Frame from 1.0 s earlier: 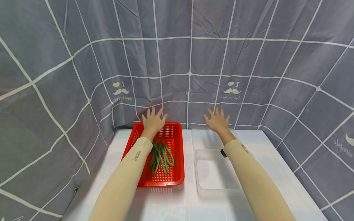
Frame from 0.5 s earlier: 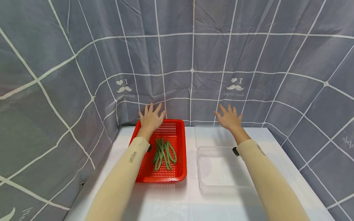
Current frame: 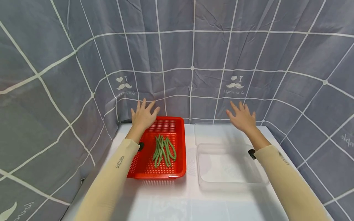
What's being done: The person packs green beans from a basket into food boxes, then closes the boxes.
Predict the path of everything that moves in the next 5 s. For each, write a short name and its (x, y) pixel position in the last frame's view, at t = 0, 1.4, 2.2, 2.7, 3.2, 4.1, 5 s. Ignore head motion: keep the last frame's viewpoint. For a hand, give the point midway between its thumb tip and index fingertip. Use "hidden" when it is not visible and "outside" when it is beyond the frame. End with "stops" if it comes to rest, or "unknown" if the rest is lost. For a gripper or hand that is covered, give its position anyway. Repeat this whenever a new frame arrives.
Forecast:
green bean: hidden hidden hidden hidden hidden (158, 151) (169, 132)
left hand: (155, 104) (156, 122) (155, 135) (155, 140) (156, 143) (156, 145) (169, 127)

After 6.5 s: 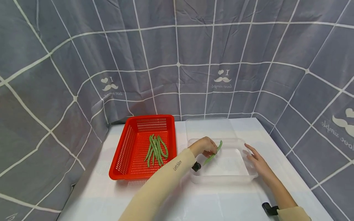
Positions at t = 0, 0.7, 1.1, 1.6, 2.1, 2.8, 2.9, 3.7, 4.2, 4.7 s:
green bean: (214, 153) (214, 165) stops
left hand: (216, 153) (215, 163) (214, 152) (189, 123) (157, 128) (149, 137) (149, 138) (146, 143) (146, 144) (149, 137)

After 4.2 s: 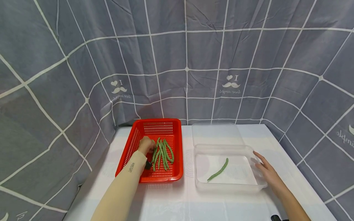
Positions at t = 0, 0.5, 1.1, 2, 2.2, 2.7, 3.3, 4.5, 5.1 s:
green bean: (155, 152) (155, 146) (173, 133) (211, 158) (216, 163) (216, 168) (216, 170) stops
left hand: (152, 147) (155, 140) (175, 126) (216, 151) (220, 158) (218, 165) (215, 166) (188, 133) (158, 137)

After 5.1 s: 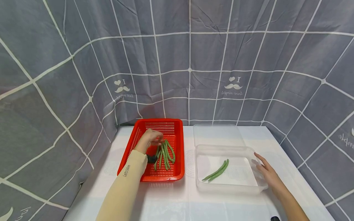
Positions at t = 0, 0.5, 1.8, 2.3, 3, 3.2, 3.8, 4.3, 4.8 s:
green bean: (158, 152) (158, 152) (157, 145) (165, 137) (197, 143) (205, 148) (215, 162) (218, 166) (217, 167)
left hand: (161, 137) (153, 144) (156, 143) (164, 134) (197, 138) (206, 144) (217, 159) (219, 164) (215, 165)

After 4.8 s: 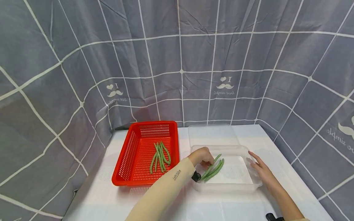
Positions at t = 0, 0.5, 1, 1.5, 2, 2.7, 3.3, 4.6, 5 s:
green bean: (153, 160) (153, 160) (153, 160) (153, 160) (153, 160) (153, 160) (153, 158) (149, 152) (157, 144)
left hand: (210, 165) (214, 164) (208, 144) (181, 134) (157, 141) (150, 150) (151, 152) (149, 149) (156, 139)

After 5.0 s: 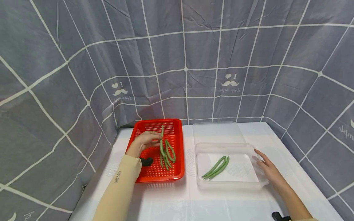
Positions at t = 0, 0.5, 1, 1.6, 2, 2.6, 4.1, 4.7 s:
green bean: (161, 142) (191, 142) (210, 148) (220, 160) (220, 165) (226, 171) stops
left hand: (161, 137) (192, 136) (211, 142) (222, 157) (221, 161) (219, 153) (157, 148) (160, 150)

